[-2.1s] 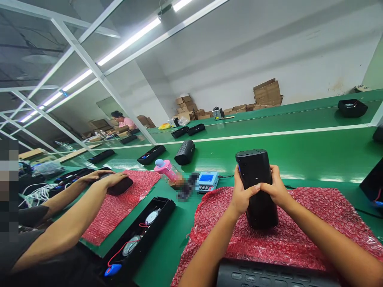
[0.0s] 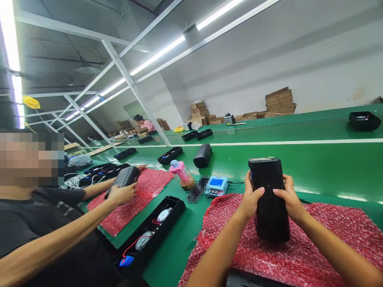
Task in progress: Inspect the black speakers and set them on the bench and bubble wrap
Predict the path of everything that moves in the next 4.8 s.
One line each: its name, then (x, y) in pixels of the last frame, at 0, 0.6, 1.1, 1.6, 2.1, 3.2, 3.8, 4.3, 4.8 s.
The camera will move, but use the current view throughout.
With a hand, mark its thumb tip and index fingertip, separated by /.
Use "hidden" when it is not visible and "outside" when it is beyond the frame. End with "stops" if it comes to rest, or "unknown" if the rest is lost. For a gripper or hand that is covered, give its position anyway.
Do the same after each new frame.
left hand: (265, 187)/(253, 171) (266, 187)/(254, 171) (265, 187)/(253, 171) (273, 195)/(253, 171) (274, 195)/(253, 171) (274, 195)/(253, 171) (273, 194)/(253, 171) (263, 187)/(253, 171) (253, 180)/(248, 171)
right hand: (273, 187)/(278, 176) (272, 188)/(279, 176) (270, 189)/(278, 176) (270, 191)/(281, 179) (271, 190)/(281, 178) (270, 190)/(281, 178) (270, 190)/(280, 178) (270, 189)/(279, 177) (272, 187)/(271, 172)

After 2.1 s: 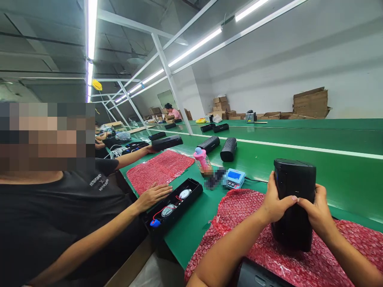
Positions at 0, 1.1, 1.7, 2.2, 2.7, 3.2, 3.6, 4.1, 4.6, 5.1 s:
black speaker: (294, 205) (293, 205) (294, 206) (292, 206) (286, 200) (286, 200) (286, 200) (284, 200) stops
left hand: (298, 199)/(276, 171) (298, 199)/(276, 171) (298, 199)/(275, 171) (288, 189)/(275, 171) (276, 179)/(269, 170) (275, 178)/(269, 170) (282, 184)/(271, 171) (283, 190)/(273, 172) (280, 191)/(275, 175) (280, 192)/(274, 175)
right hand: (295, 194)/(308, 185) (295, 194)/(307, 184) (295, 193)/(306, 184) (295, 193)/(304, 183) (297, 191)/(294, 176) (287, 204)/(295, 175) (286, 204)/(295, 175) (284, 203)/(296, 175) (279, 205)/(297, 176) (278, 207)/(298, 177)

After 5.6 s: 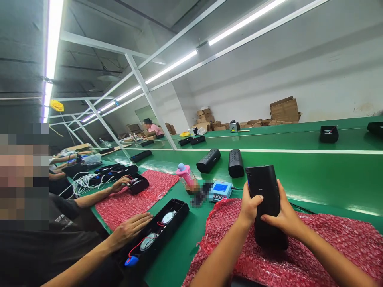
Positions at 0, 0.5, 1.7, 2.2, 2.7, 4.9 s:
black speaker: (267, 207) (266, 209) (258, 200) (258, 195) (262, 196) (327, 168)
black speaker: (236, 163) (236, 163) (236, 163) (236, 163) (236, 163) (255, 163)
left hand: (262, 198)/(255, 181) (263, 200)/(256, 181) (256, 203)/(252, 183) (256, 198)/(251, 180) (260, 202)/(253, 181) (269, 210)/(271, 210)
right hand: (260, 215)/(278, 180) (262, 212)/(277, 182) (255, 218)/(269, 186) (253, 217)/(269, 185) unknown

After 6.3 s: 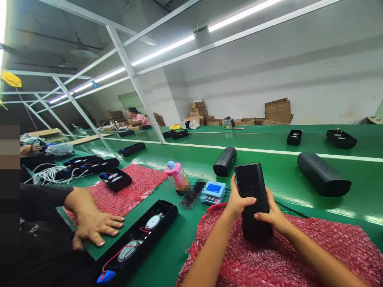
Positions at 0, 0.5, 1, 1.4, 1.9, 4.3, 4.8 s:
black speaker: (225, 161) (225, 161) (225, 161) (225, 161) (225, 161) hidden (260, 257)

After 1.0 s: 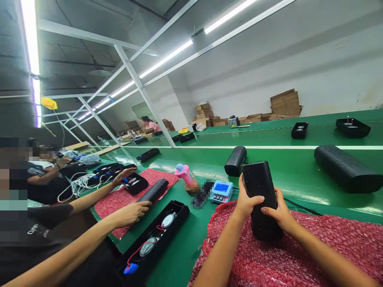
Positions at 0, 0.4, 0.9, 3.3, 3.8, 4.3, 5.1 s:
black speaker: (262, 200) (262, 200) (262, 202) hidden hidden (137, 198) (183, 185)
black speaker: (235, 160) (235, 160) (235, 160) hidden (273, 249) (266, 251) (266, 251)

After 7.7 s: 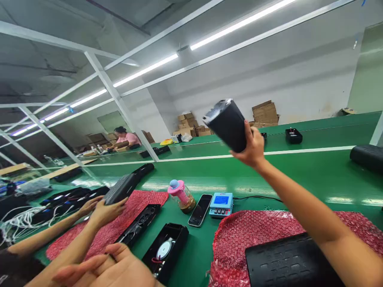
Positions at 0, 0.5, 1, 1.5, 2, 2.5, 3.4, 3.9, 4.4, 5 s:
black speaker: (229, 126) (271, 150) (308, 170) stops

